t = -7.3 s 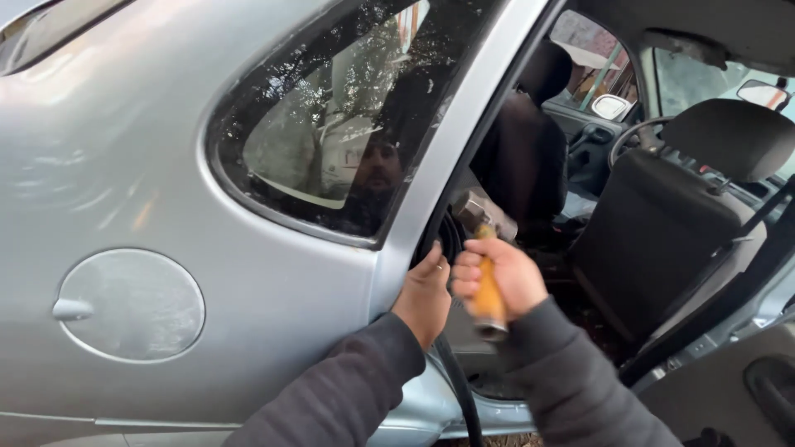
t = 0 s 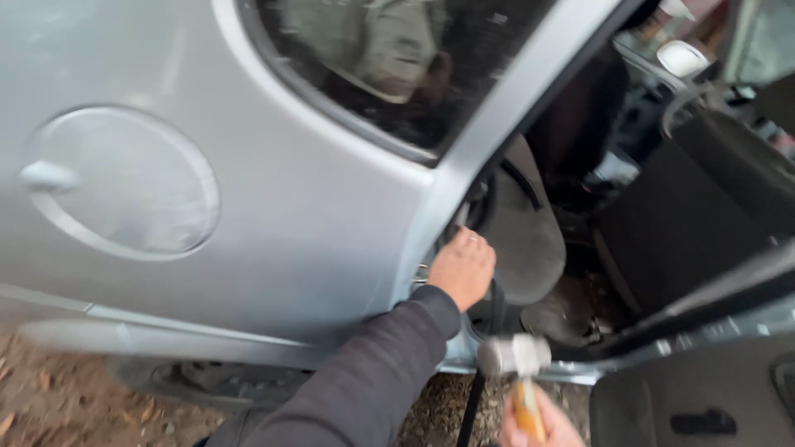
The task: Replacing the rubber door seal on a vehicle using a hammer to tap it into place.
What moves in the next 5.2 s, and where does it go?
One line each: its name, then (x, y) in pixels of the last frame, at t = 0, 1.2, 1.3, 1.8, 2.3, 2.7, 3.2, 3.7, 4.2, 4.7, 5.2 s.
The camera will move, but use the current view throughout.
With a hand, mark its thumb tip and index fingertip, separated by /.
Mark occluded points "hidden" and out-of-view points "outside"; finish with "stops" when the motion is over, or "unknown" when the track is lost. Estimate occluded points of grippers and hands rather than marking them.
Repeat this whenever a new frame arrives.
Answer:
hammer with yellow handle: (523, 397) (522, 222) (540, 225) (507, 260) (506, 243) (494, 251) (530, 225) (537, 198) (476, 396) (482, 408) (510, 364)
black rubber door seal strip: (457, 242) (442, 239) (445, 247) (444, 241) (445, 238) (442, 236) (438, 240) (437, 238) (435, 242) (434, 239) (439, 235)
left hand: (487, 261)/(481, 250) (479, 270)/(471, 259) (479, 262)/(472, 247) (486, 268)/(481, 250) (494, 248)/(500, 253) (481, 232)/(493, 226) (480, 267)/(472, 258) (470, 273)/(471, 250) (460, 269)/(463, 248) (455, 268)/(451, 254) (457, 263)/(453, 252)
right hand: (511, 438)/(507, 413) (516, 211)/(519, 227) (512, 219)/(513, 214) (482, 254)/(478, 253) (477, 243)/(476, 237) (480, 240)/(481, 232) (503, 218)/(504, 210) (541, 192)/(545, 193) (459, 424)/(462, 400) (467, 434)/(468, 413) (494, 370)/(494, 355)

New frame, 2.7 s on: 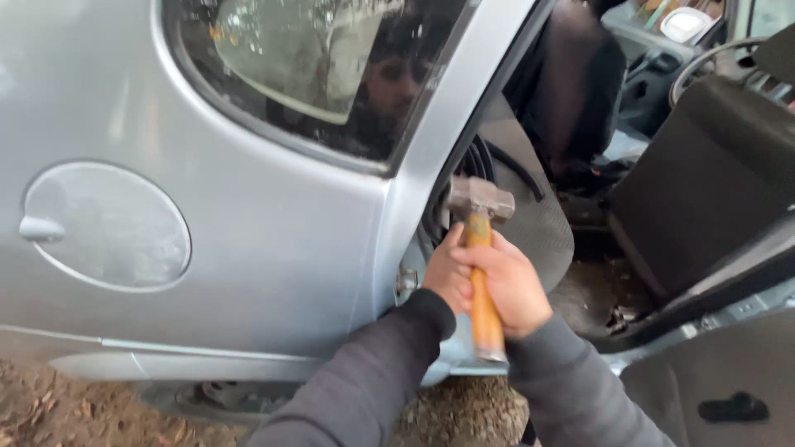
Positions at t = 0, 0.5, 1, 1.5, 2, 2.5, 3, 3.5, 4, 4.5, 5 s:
hammer with yellow handle: (481, 252) (511, 224) (517, 196) (490, 402) (498, 414) (517, 366) (479, 260) (468, 259) (473, 262) (478, 258) (462, 251)
left hand: (473, 235)/(484, 228) (480, 270)/(472, 262) (470, 277)/(469, 254) (460, 274)/(461, 253) (455, 273)/(451, 260) (457, 268)/(452, 258) (468, 277)/(467, 256) (473, 266)/(467, 259) (464, 267)/(465, 245) (462, 257)/(466, 243) (473, 264)/(472, 241)
right hand: (465, 243)/(466, 234) (483, 219)/(484, 211) (520, 190)/(525, 191) (474, 431)/(477, 407) (485, 441)/(485, 420) (501, 373)/(501, 358) (468, 247)/(466, 247) (460, 244)/(457, 243) (461, 251)/(457, 250) (459, 253)/(455, 249) (454, 244)/(452, 244)

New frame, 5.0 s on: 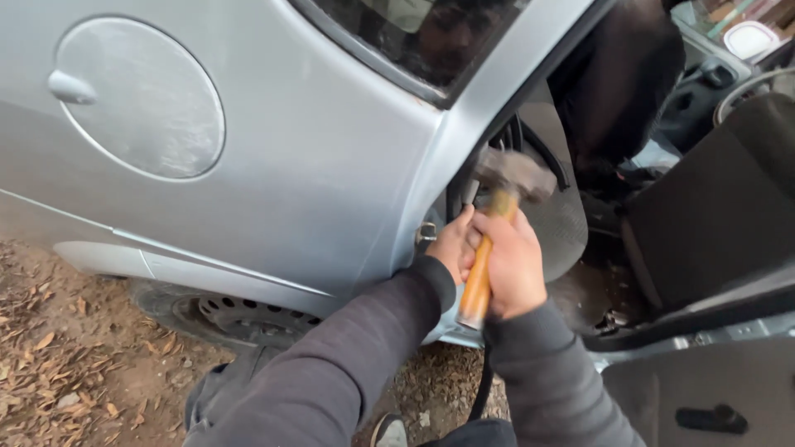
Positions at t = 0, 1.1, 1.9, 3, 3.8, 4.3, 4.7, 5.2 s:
hammer with yellow handle: (494, 227) (498, 367) (475, 400) (508, 375) (543, 332) (541, 327) (556, 347) (513, 285)
black rubber door seal strip: (455, 211) (471, 237) (414, 214) (454, 234) (488, 224) (486, 233) (484, 240) (482, 249)
left hand: (495, 246)/(498, 223) (470, 307)/(470, 300) (483, 294)/(488, 284) (492, 276)/(488, 273) (505, 252)/(506, 239) (509, 260)/(510, 250) (504, 254)/(506, 240) (506, 258)/(505, 246)
right hand: (488, 218)/(485, 218) (468, 352)/(468, 349) (465, 381)/(470, 393) (494, 380)/(495, 373) (534, 345)/(530, 332) (532, 345)/(529, 332) (550, 363)/(546, 351) (506, 277)/(501, 276)

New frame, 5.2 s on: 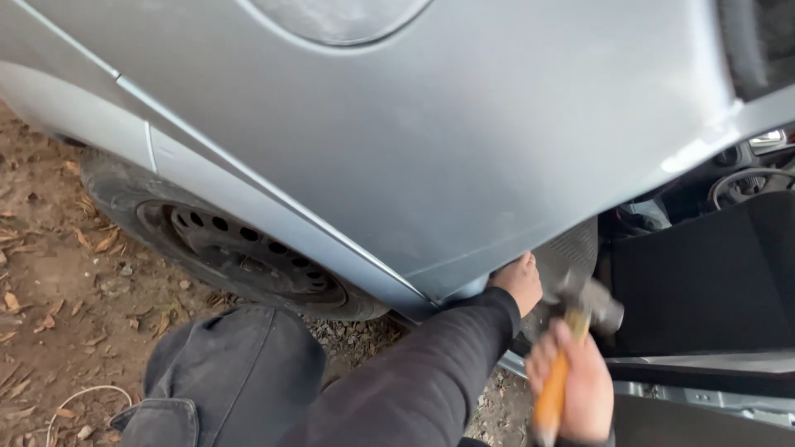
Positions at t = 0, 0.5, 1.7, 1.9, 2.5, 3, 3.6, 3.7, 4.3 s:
hammer with yellow handle: (566, 341) (576, 277) (550, 293) (544, 297) (539, 293) (562, 274) (593, 261) (614, 295) (537, 414)
black rubber door seal strip: (499, 271) (494, 261) (496, 260) (497, 262) (498, 253) (496, 243) (481, 238) (496, 241) (581, 253)
left hand: (525, 288)/(524, 274) (526, 297)/(524, 279) (525, 262)/(527, 266) (522, 264)/(525, 271) (514, 276)/(514, 261) (518, 293)/(511, 276) (508, 285)/(503, 266) (508, 295)/(505, 277) (589, 224)/(581, 208)
right hand: (561, 330)/(551, 326) (560, 268)/(559, 271) (535, 281)/(532, 280) (533, 285)/(533, 286) (537, 286)/(536, 288) (545, 270)/(542, 264) (582, 266)/(582, 259) (595, 289)/(581, 280) (529, 393)/(528, 397)

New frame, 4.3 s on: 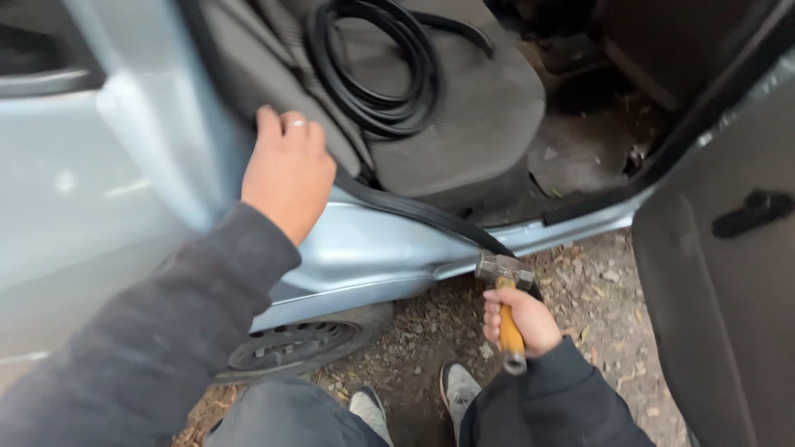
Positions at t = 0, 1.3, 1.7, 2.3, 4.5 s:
hammer with yellow handle: (507, 304) (453, 144) (453, 144) (453, 144) hidden
black rubber door seal strip: (348, 186) (361, 192) (374, 208) (357, 205) (376, 214)
left hand: (315, 168)/(309, 158) (356, 200)/(357, 200) (357, 207)/(353, 211) (371, 215)/(380, 203) (378, 224)/(371, 218)
right hand: (492, 291)/(496, 295) (445, 226)/(457, 217) (452, 198)/(470, 214) (434, 213)/(457, 227) (437, 212)/(445, 211)

